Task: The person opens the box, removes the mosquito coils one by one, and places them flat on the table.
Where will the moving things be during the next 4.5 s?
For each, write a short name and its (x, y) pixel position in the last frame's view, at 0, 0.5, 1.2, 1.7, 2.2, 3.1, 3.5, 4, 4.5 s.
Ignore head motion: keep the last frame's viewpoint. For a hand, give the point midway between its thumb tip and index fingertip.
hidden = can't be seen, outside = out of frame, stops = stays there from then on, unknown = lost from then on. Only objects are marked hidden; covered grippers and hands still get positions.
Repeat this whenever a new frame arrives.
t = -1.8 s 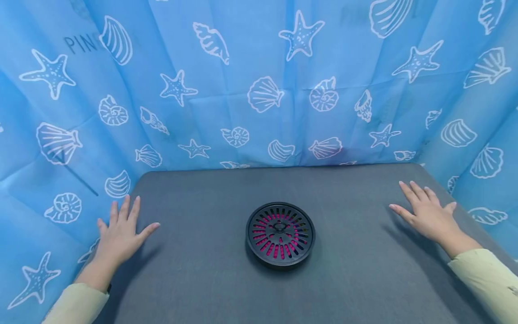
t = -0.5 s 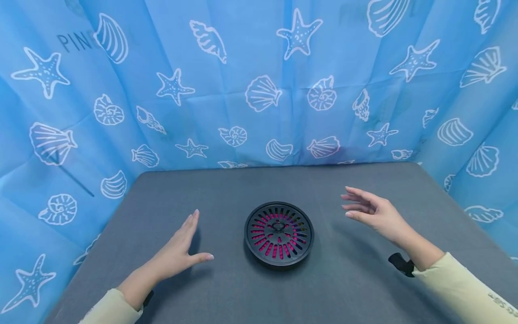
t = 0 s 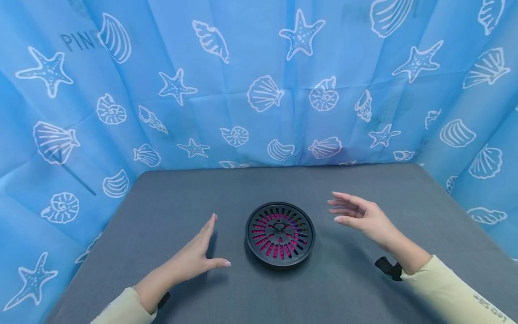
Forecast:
left hand: (228, 235) (247, 235) (256, 232) (259, 230) (260, 230) (264, 232) stops
right hand: (337, 205) (323, 212) (302, 221) (289, 220) (284, 224) stops

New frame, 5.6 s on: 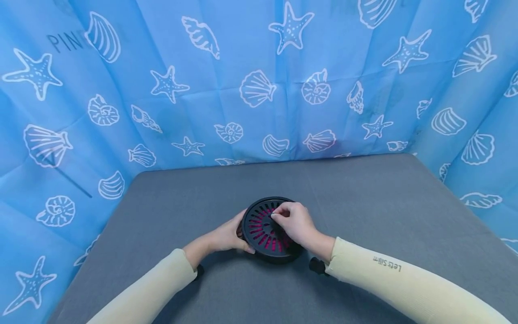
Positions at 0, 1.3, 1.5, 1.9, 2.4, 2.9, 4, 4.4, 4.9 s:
black slotted round lid: (275, 227) (299, 207) (305, 205) (316, 200) (323, 193) (326, 186) (323, 183) (326, 184) (329, 184)
right hand: (277, 217) (304, 196) (311, 193) (321, 189) (329, 182) (331, 175) (327, 171) (331, 175) (336, 175)

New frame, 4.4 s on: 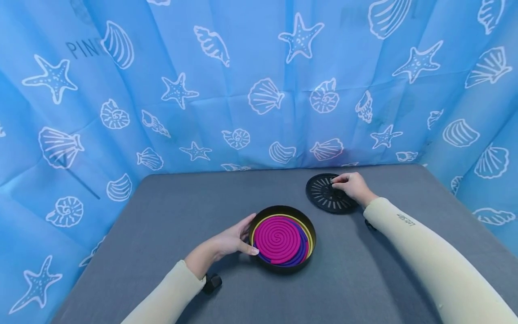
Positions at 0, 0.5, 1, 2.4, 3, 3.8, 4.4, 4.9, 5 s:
small pink mosquito coil: (278, 239) (278, 239) (278, 239) (278, 239) (278, 239) (283, 240) (282, 239) (280, 229) (277, 226)
right hand: (338, 183) (344, 183) (351, 181) (316, 228) stops

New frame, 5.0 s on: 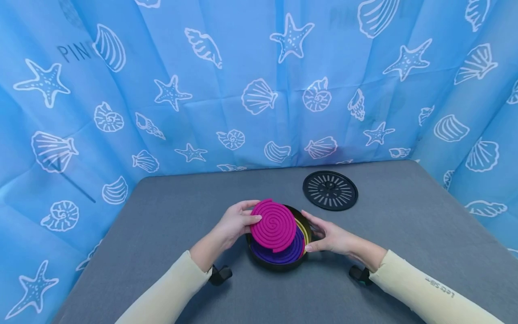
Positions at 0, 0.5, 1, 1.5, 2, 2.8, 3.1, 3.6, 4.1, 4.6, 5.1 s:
small pink mosquito coil: (273, 225) (255, 213) (242, 199) (235, 193) (235, 191) (241, 191) stops
left hand: (266, 209) (246, 200) (233, 192) (226, 186) (227, 184) (234, 186) (228, 189) (221, 190) (236, 196) (263, 214) (275, 215)

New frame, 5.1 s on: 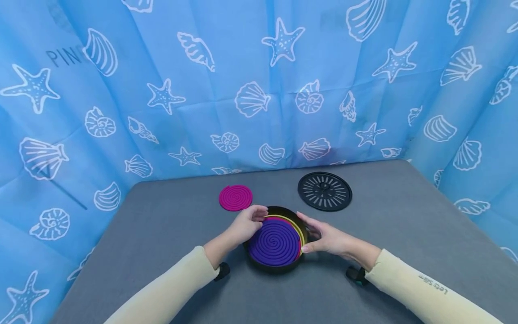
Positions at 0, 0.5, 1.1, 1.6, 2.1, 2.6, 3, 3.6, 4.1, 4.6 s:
purple mosquito coil: (274, 243) (274, 242) (275, 239) (276, 239) (278, 238) (277, 236) (270, 230) (253, 224) (237, 218) (221, 214)
left hand: (270, 216) (272, 212) (273, 211) (272, 217) (276, 223) (274, 221) (263, 217) (246, 213) (229, 209) (212, 207)

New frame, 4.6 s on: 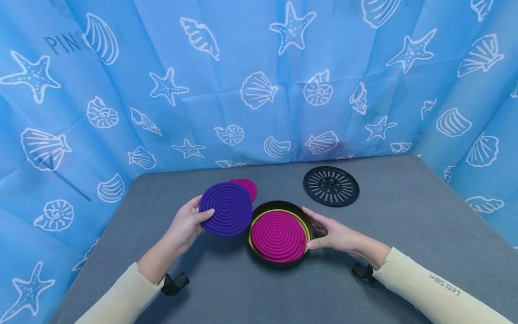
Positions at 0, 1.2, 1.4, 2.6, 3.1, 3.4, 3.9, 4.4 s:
purple mosquito coil: (225, 209) (191, 203) (192, 201) (198, 191) (200, 192) stops
left hand: (216, 202) (183, 198) (183, 196) (192, 188) (191, 192) (182, 194) (168, 198) (171, 203)

